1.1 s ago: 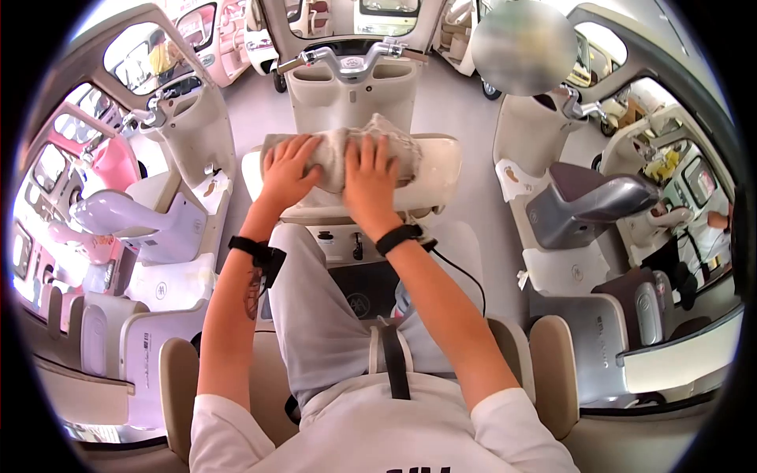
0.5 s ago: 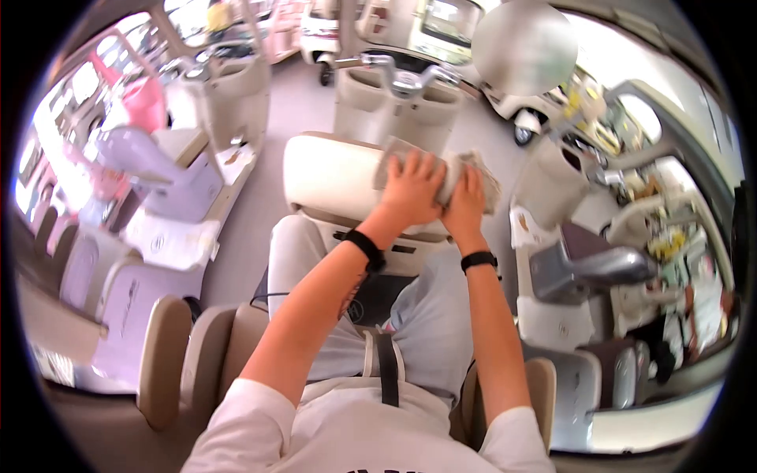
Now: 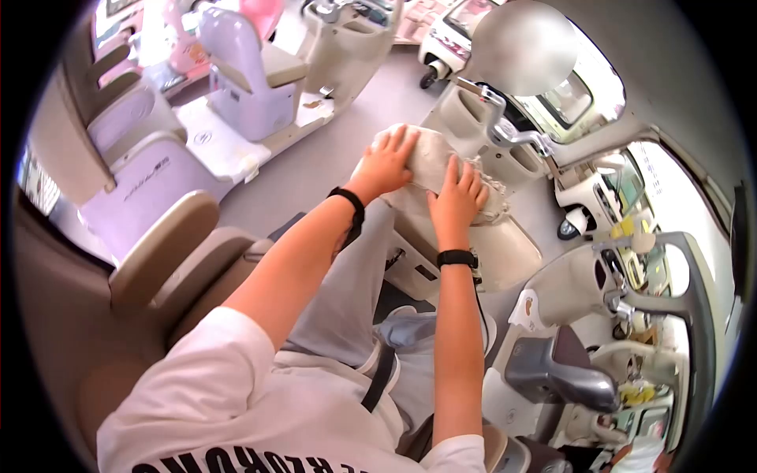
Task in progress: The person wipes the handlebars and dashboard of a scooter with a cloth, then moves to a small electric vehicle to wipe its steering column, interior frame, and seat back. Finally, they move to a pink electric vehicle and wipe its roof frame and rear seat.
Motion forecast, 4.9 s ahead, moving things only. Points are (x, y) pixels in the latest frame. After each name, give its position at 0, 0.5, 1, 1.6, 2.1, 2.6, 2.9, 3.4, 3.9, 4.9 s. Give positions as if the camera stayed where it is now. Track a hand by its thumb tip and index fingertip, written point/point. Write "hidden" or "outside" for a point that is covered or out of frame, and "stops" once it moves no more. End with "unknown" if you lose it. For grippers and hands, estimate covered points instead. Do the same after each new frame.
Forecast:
beige cleaning cloth: (434, 166) (489, 214) (511, 235) (506, 237) (508, 247) (513, 239) (515, 247) (521, 254) (512, 268) (486, 275)
left hand: (405, 170)/(415, 129) (468, 224)/(493, 189) (490, 242)/(516, 216) (515, 215)/(501, 205) (530, 228)/(507, 217) (527, 256)/(538, 242) (523, 255)/(539, 246) (515, 263)/(527, 253) (523, 269)/(535, 268) (479, 275)/(490, 274)
right hand: (433, 189)/(454, 155) (475, 239)/(513, 218) (501, 252)/(543, 239) (502, 253)/(541, 255) (539, 275)/(540, 264) (545, 268)/(533, 256) (539, 271)/(537, 262) (542, 272)/(534, 272) (512, 282)/(520, 281) (507, 281)/(517, 272)

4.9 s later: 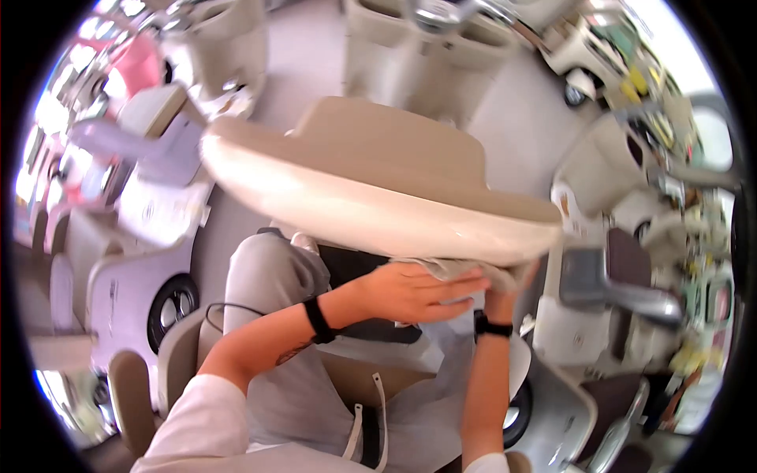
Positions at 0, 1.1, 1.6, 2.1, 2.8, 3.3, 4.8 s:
beige cleaning cloth: (467, 273) (231, 174) (263, 168) (254, 208) (486, 255) (522, 245) (471, 287)
left hand: (447, 292)/(463, 290) (210, 156)/(212, 133) (255, 171)/(251, 160) (246, 175)/(236, 146) (456, 217)/(479, 181) (495, 243)/(520, 201) (424, 315)/(416, 305)
right hand: (511, 259)/(525, 233) (224, 212)/(214, 177) (223, 216)/(213, 200) (244, 185)/(264, 149) (524, 232)/(566, 229) (528, 245)/(560, 230) (524, 268)/(545, 247)

